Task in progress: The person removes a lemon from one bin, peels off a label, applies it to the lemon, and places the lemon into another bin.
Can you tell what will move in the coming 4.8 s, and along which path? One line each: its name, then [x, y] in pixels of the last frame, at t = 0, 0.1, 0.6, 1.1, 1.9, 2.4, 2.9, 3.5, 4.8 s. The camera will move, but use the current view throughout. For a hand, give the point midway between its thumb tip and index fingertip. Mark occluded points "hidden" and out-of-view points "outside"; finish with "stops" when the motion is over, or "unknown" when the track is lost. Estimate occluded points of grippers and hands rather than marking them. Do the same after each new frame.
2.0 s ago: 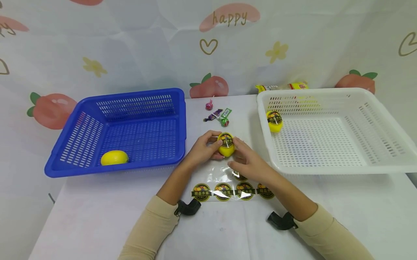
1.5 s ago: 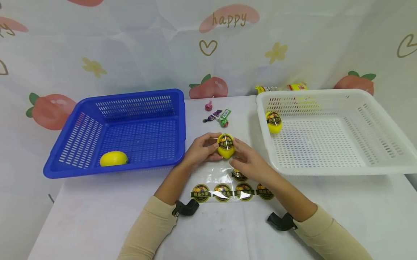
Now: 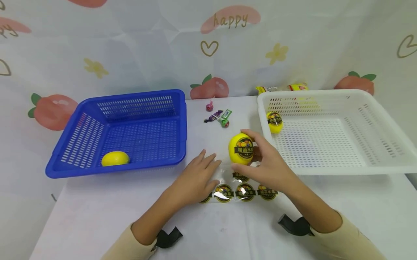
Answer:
yellow lemon: [242, 149] [250, 146] [289, 132] [283, 145] stops
yellow lemon: [115, 160] [115, 160] [115, 160] [115, 160] [115, 160] [115, 160] [117, 158] [120, 145] [164, 147]
right hand: [236, 150] [244, 145] [280, 133] [278, 148] [278, 145] [245, 183] stops

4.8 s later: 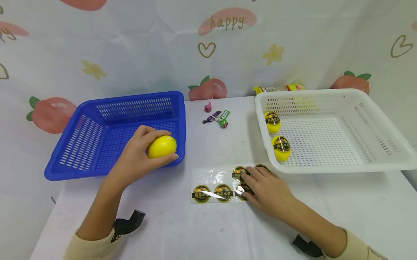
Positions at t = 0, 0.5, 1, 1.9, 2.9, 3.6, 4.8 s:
yellow lemon: [162, 148] [219, 152] [219, 149] [217, 149] [205, 149] [205, 149] [214, 152]
round black and gold sticker: [240, 173] [240, 173] [240, 173] [240, 173] [240, 173] [242, 175] [219, 146]
left hand: [170, 147] [226, 145] [225, 141] [223, 146] [242, 178] [243, 176] [220, 141]

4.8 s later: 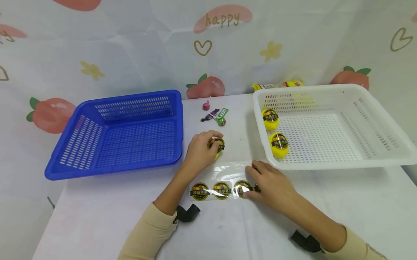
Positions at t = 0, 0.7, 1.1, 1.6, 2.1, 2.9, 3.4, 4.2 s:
yellow lemon: [212, 150] [210, 155] [214, 156] [221, 149] [224, 150] [223, 153] stops
round black and gold sticker: [216, 144] [211, 149] [218, 153] [222, 145] [228, 148] [226, 150] [221, 148] [218, 149]
left hand: [218, 140] [215, 146] [218, 150] [222, 142] [223, 141] [220, 144] [215, 144] [212, 145]
right hand: [245, 184] [244, 185] [244, 185] [232, 163] [231, 147] [227, 146] [224, 145] [226, 149]

